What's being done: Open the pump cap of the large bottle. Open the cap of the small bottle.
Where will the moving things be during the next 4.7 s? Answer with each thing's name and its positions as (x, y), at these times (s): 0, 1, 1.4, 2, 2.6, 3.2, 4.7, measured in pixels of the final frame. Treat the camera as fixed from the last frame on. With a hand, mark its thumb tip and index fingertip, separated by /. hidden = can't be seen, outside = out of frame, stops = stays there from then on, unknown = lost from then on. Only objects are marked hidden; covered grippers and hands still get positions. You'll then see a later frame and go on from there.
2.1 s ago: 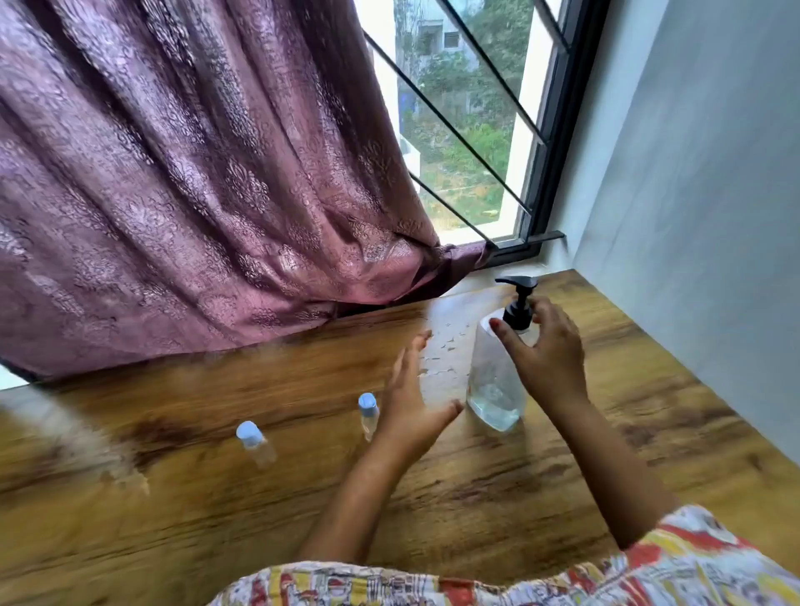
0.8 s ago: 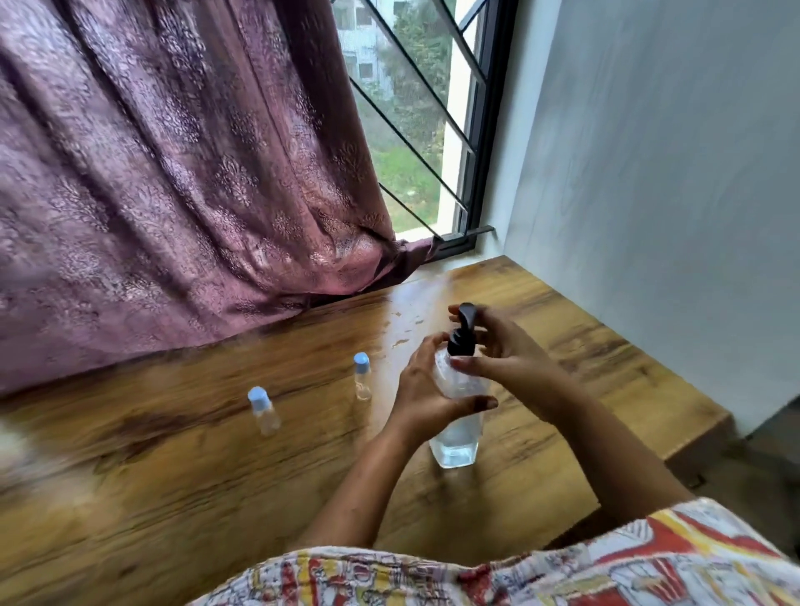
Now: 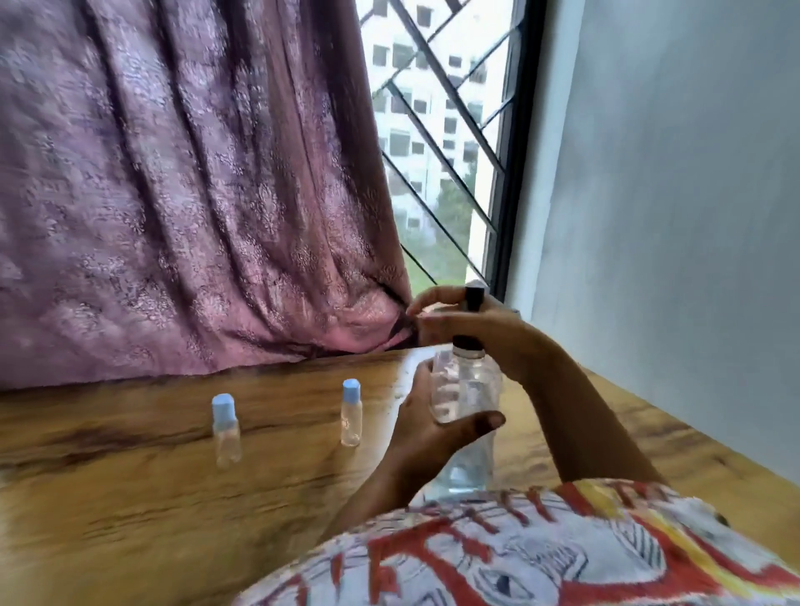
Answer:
large clear plastic bottle: (464, 422) (464, 459) (463, 444) (455, 449) (436, 439) (423, 428) (420, 419)
black pump cap with tube: (471, 319) (468, 335) (474, 314) (462, 311) (446, 305) (622, 68) (480, 486)
left hand: (502, 420)/(463, 364) (510, 472)/(440, 390) (502, 459)/(443, 374) (496, 466)/(426, 389) (472, 452)/(412, 381) (452, 459)/(385, 385) (294, 450)/(295, 435)
right hand: (413, 329)/(415, 319) (417, 349)/(430, 309) (429, 342)/(449, 308) (419, 332)/(453, 312) (418, 323)/(418, 293) (554, 99)/(581, 50) (305, 465)/(314, 433)

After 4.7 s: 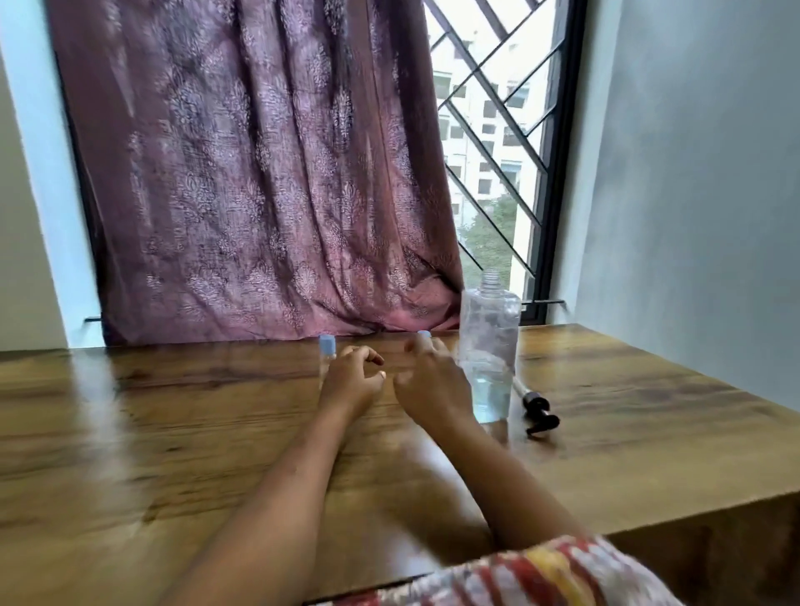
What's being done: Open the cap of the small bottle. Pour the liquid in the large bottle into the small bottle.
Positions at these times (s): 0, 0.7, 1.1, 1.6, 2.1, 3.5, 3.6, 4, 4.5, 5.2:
small clear bottle: hidden (391, 382) (390, 389) (392, 394) (393, 394) (380, 386) (376, 386) (367, 383) (370, 383) (384, 389)
small blue cap: (424, 337) (401, 348) (392, 355) (388, 361) (393, 359) (399, 348) (400, 359) (408, 376) (410, 385) (410, 389)
left hand: (385, 374)/(385, 365) (405, 378)/(387, 359) (405, 389)/(395, 384) (399, 395)/(400, 386) (406, 393)/(405, 384) (393, 390)/(388, 374) (389, 388)/(377, 365) (380, 384)/(365, 366) (384, 391)/(371, 372) (394, 396)/(384, 376)
right hand: (403, 371)/(407, 351) (385, 356)/(396, 345) (384, 363)/(388, 353) (394, 367)/(374, 349) (391, 362)/(376, 349) (390, 351)/(394, 344) (393, 359)/(407, 357) (398, 382)/(403, 375) (391, 393)/(417, 365) (453, 345)/(510, 323)

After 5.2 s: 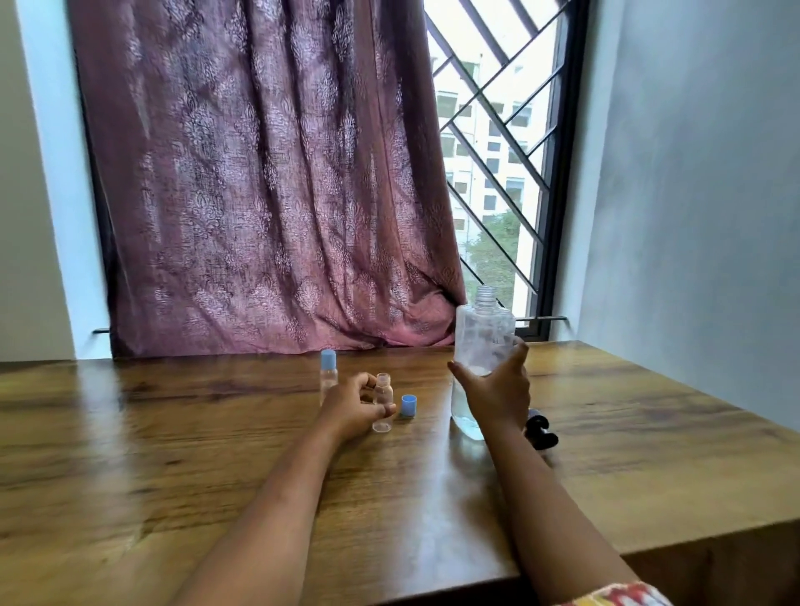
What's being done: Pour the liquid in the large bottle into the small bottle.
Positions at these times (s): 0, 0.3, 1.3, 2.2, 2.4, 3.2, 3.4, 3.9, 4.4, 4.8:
large clear plastic bottle: (481, 365) (459, 359) (459, 378) (461, 373) (462, 372) (461, 369) stops
left hand: (392, 411)/(383, 391) (388, 405)/(376, 385) (385, 402)/(375, 371) (387, 404)/(377, 375) (388, 404)/(380, 377) (388, 404)/(380, 376) (388, 406)/(381, 380) (384, 407)/(382, 384) (386, 406)/(378, 379) (386, 407)/(378, 377)
right hand: (451, 362)/(508, 340) (442, 379)/(468, 332) (463, 406)/(440, 352) (465, 393)/(439, 348) (465, 387)/(438, 347) (461, 375)/(435, 345) stops

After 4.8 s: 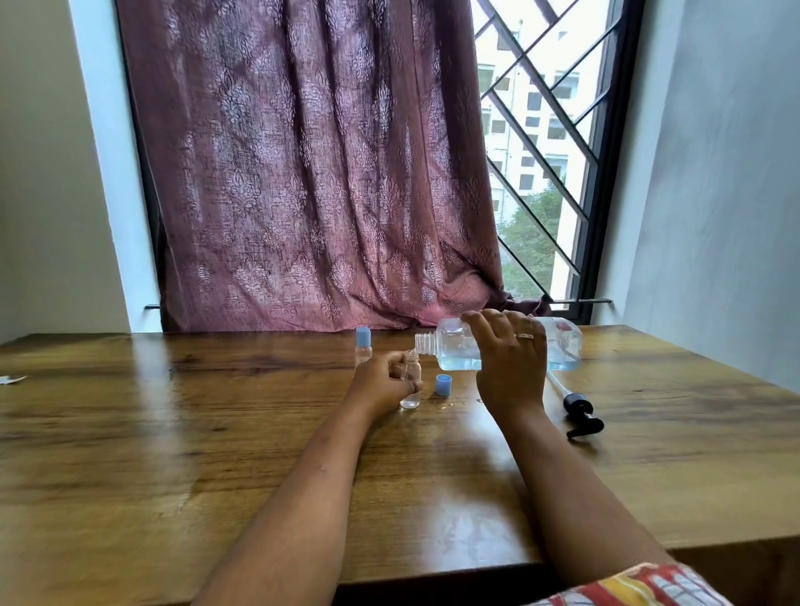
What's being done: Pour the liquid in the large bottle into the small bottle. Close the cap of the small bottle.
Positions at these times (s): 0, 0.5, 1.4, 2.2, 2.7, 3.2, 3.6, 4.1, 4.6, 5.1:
small blue cap: (444, 385) (444, 385) (444, 385) (444, 385) (444, 385) (444, 385) (444, 385) (444, 385) (444, 385) (435, 371)
right hand: (500, 351)/(471, 322) (501, 354)/(470, 322) (501, 351)/(470, 322) (499, 350)/(471, 323) (500, 352)/(471, 323) (499, 351)/(471, 322) (495, 373)/(480, 319) (479, 336)/(532, 303) (480, 323)/(556, 286) (437, 380)/(427, 352)

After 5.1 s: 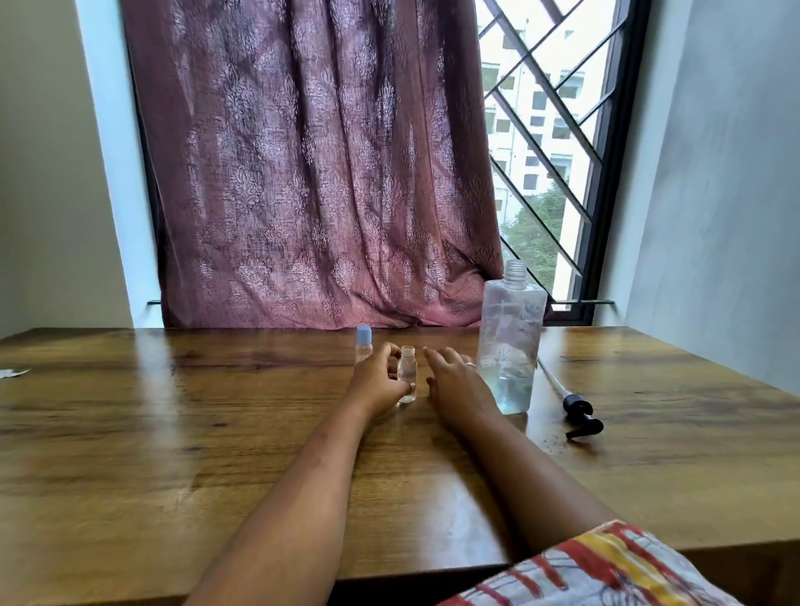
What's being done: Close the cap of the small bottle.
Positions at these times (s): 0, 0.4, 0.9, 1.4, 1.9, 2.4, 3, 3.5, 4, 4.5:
small blue cap: (434, 370) (428, 360) (422, 329) (417, 338) (415, 343) (414, 344) (414, 348) (413, 348) (414, 346) (419, 346)
right hand: (437, 379)/(427, 351) (425, 360)/(416, 356) (419, 324)/(413, 314) (412, 344)/(411, 328) (411, 349)/(413, 337) (406, 348)/(412, 327) (427, 318)/(417, 315) (421, 334)/(419, 317) (402, 347)/(414, 326) (412, 357)/(429, 335)

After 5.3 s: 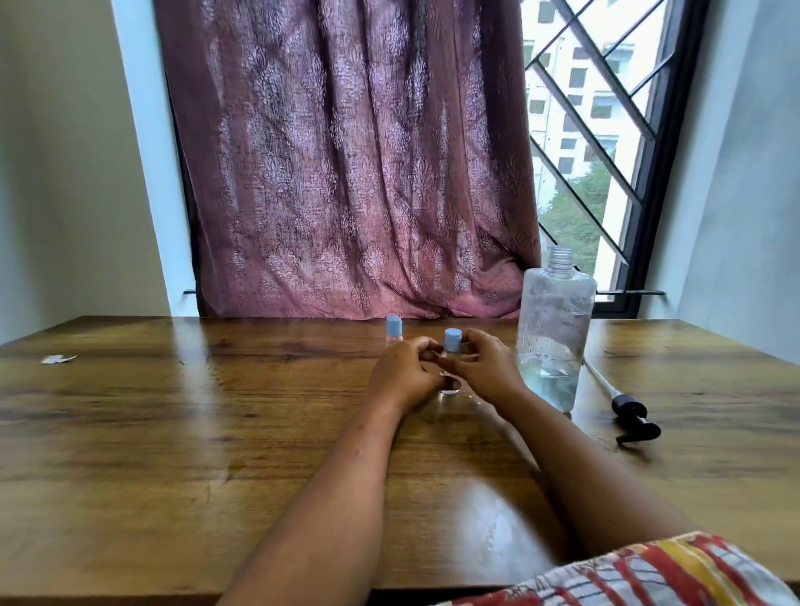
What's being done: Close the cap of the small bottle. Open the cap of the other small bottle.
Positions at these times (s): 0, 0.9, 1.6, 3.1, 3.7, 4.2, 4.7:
small clear bottle: (451, 371) (455, 349) hidden hidden (456, 356) (456, 356) hidden
small blue cap: (452, 339) (457, 321) hidden hidden hidden hidden hidden
small clear bottle: hidden (395, 350) (438, 372) stops
small blue cap: (394, 326) (395, 328) (440, 335) stops
left hand: (459, 383)/(445, 348) (410, 345)/(392, 343) (443, 368)/(445, 356) (440, 368)/(443, 355) (438, 371)/(442, 356) (439, 369)/(443, 352) (443, 366)/(448, 352)
right hand: (435, 358)/(449, 339) (447, 328)/(473, 307) (426, 338)/(436, 327) (428, 337)/(436, 331) (434, 341)/(433, 323) (438, 347)/(431, 326) (429, 343)/(424, 318)

